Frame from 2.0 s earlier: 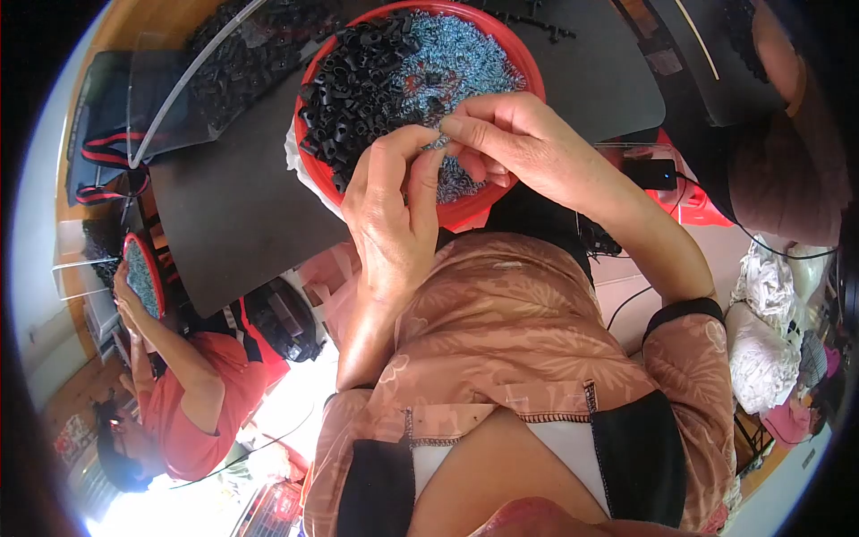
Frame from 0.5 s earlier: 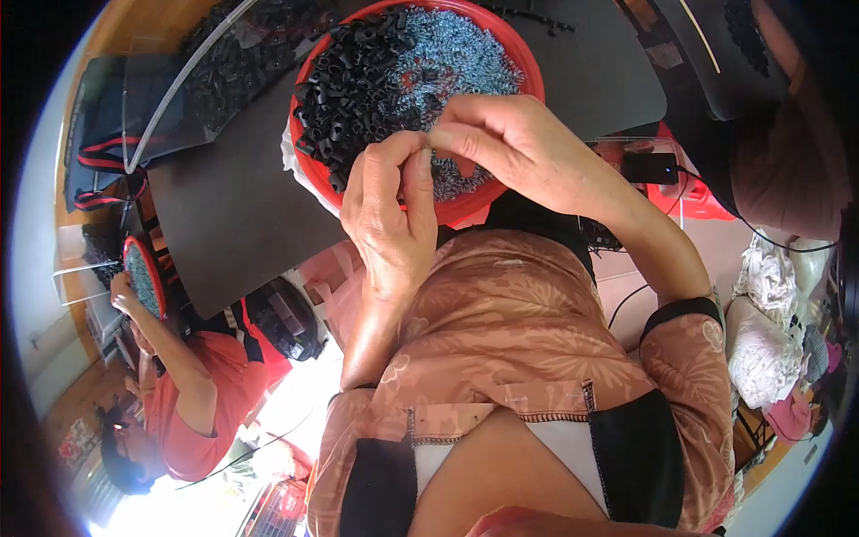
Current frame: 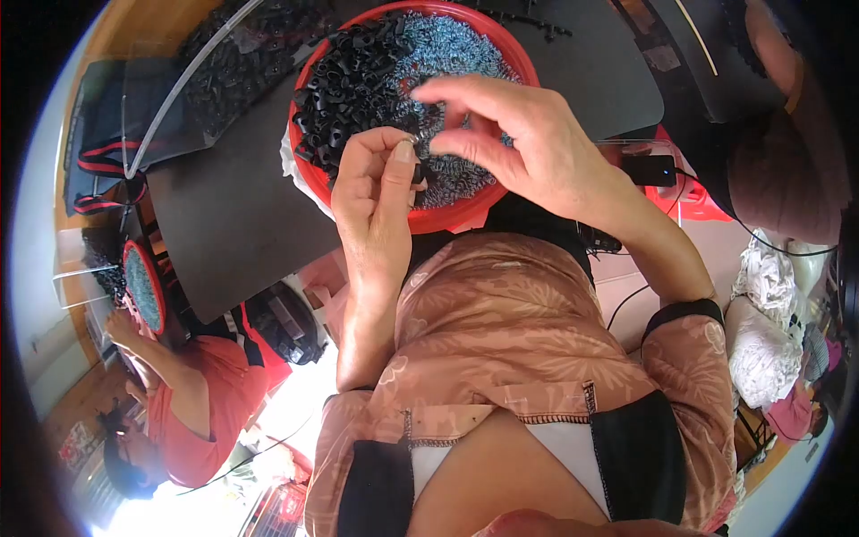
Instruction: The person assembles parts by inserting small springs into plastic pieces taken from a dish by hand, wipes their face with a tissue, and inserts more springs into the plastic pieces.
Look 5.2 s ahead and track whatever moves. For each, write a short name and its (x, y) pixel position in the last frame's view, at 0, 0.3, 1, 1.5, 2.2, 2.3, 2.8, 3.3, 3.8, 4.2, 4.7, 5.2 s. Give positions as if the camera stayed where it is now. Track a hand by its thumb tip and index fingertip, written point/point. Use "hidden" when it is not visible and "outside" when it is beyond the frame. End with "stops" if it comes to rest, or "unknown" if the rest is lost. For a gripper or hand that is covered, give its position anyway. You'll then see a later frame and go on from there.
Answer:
black plastic housing: (417, 172) (412, 166) hidden hidden (396, 181) (396, 172) (418, 161) (421, 162) (423, 175) (429, 184) (444, 203) (478, 233)
small metal spring: (413, 140) (417, 138) (422, 156) (411, 165) (396, 179) (396, 169) hidden hidden hidden hidden hidden hidden
small black plastic plunger: (425, 81) (425, 81) (425, 81) (425, 81) (417, 78) (408, 92) (416, 146) (424, 150) (429, 168) (437, 181) (449, 199) (481, 229)
left hand: (403, 146)/(407, 139) (393, 146)/(401, 135) (406, 155)/(404, 138) (412, 182)/(406, 158) (377, 186)/(389, 163) (389, 172)/(393, 149) (414, 163)/(399, 140) (415, 165)/(411, 159) (419, 178)/(415, 172) (418, 189)/(413, 179) (436, 210)/(430, 199) (471, 238)/(465, 233)
right hand: (443, 143)/(443, 111) (437, 141)/(442, 127) (437, 168)/(443, 160) (438, 189)/(443, 171) (427, 83)/(426, 72) (424, 103)/(423, 86) (430, 151)/(418, 140) (435, 152)/(426, 148) (442, 175)/(451, 168) (452, 184)/(458, 185) (456, 213)/(471, 204) (487, 249)/(500, 238)

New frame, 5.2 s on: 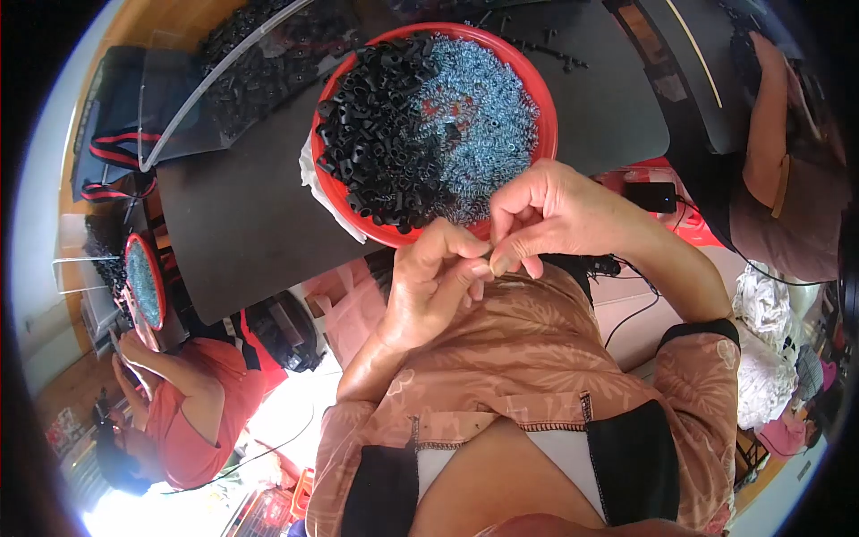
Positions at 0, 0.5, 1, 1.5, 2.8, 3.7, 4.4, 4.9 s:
red dish of black parts and springs: (434, 137) (434, 137) (434, 137) (434, 134) (431, 141) (436, 135) (439, 170) (451, 187)
white tissue: (310, 177) (310, 177) (310, 177) (322, 191) (316, 249) (508, 519) (462, 459) (483, 467)
left hand: (479, 259)/(475, 255) (415, 175)/(406, 168) (284, 166)/(263, 157) (304, 172)/(293, 171) (278, 260)/(282, 254) outside (395, 466)/(455, 466) (430, 482)/(466, 476)
right hand: (495, 271)/(508, 262) (531, 139)/(535, 145) (552, 78)/(556, 99) (535, 79)/(536, 52) (539, 78)/(545, 60) (541, 76)/(543, 60) (535, 78)/(533, 77) (535, 81)/(532, 82)

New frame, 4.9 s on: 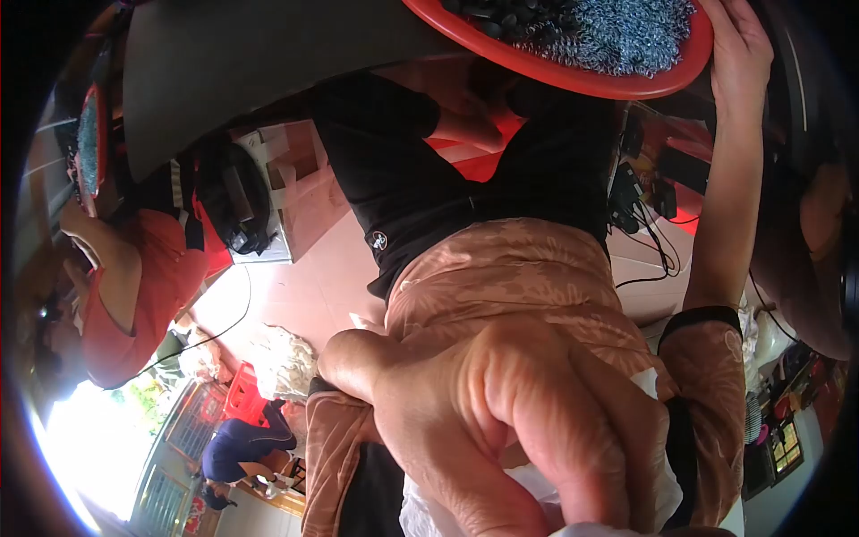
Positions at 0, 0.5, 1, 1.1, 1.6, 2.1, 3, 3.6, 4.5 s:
red dish of black parts and springs: (557, 16) (561, 19) (559, 16) (561, 18) (573, 37) (562, 15) (563, 4) (570, 20) (568, 23)
white tissue: (537, 494) (626, 499) (575, 510) (575, 501) (574, 492) (661, 418) (703, 432) (690, 467) (698, 476)
left hand: outside outside outside outside outside/(632, 525) (596, 509)/(628, 496) outside/(683, 482) outside (518, 536)/(631, 516)

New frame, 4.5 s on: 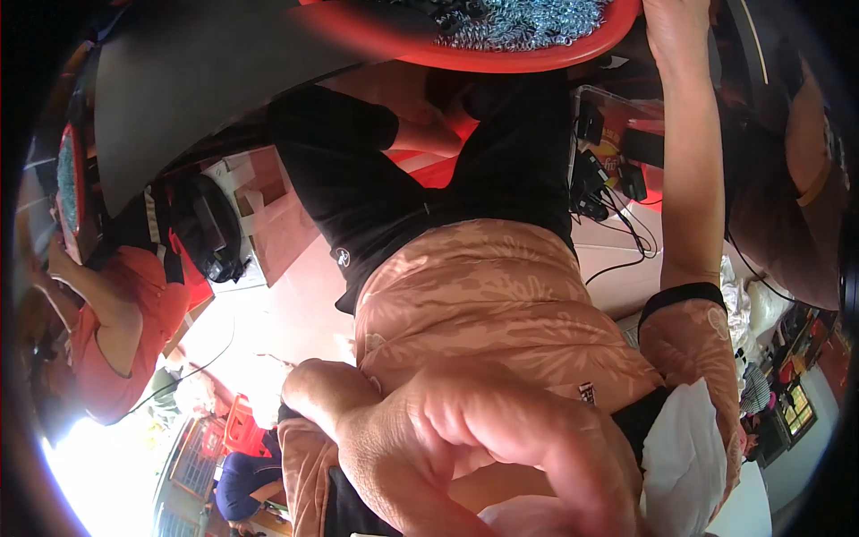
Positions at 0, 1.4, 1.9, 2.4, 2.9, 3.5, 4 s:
red dish of black parts and springs: (476, 9) (461, 13) (479, 12) outside (491, 15) (444, 9) outside
white tissue: (675, 467) (663, 485) (610, 499) (648, 423) (499, 504) (693, 480) (565, 436)
left hand: outside/(575, 523) outside outside (435, 528)/(494, 508) outside/(538, 529) (505, 525)/(618, 483) (533, 468)/(537, 449)

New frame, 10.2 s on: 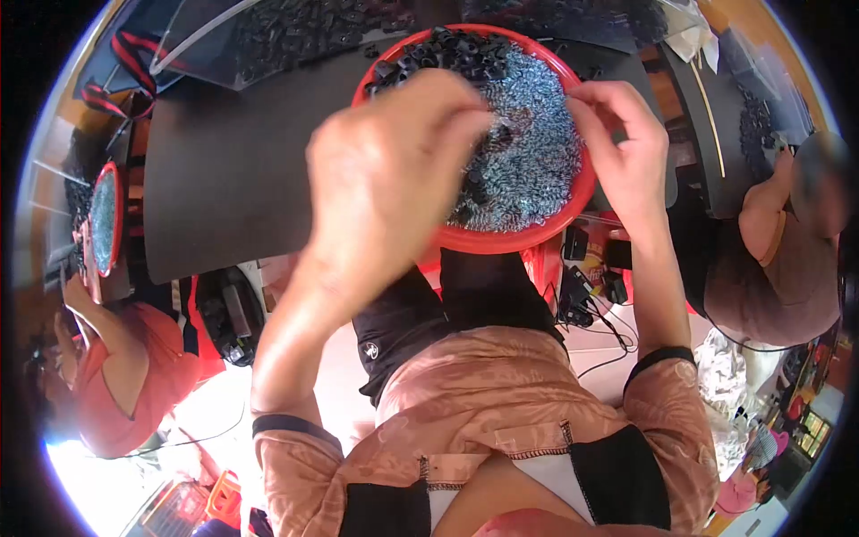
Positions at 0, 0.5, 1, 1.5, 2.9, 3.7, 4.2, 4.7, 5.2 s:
black plastic housing: hidden (397, 113) (499, 47) (472, 54) (473, 57) (454, 55) (442, 35) (444, 26) (440, 26)
small metal spring: hidden hidden (513, 48) (485, 42) (479, 49) (464, 42) (440, 30) (436, 20) (434, 17)
left hand: (472, 125)/(461, 107) (412, 114)/(400, 99) (486, 49)/(496, 30) (465, 63)/(467, 41) (466, 62)/(465, 43) (454, 55)/(451, 37) (435, 36)/(443, 19) (437, 26)/(447, 17) (432, 22)/(444, 16)
right hand: (575, 106)/(578, 94) (528, 119)/(527, 111) (514, 55)/(515, 60) (499, 39)/(479, 23) (490, 59)/(483, 42) (501, 67)/(492, 43) (515, 60)/(510, 51) (490, 111)/(492, 94) (519, 112)/(518, 99)

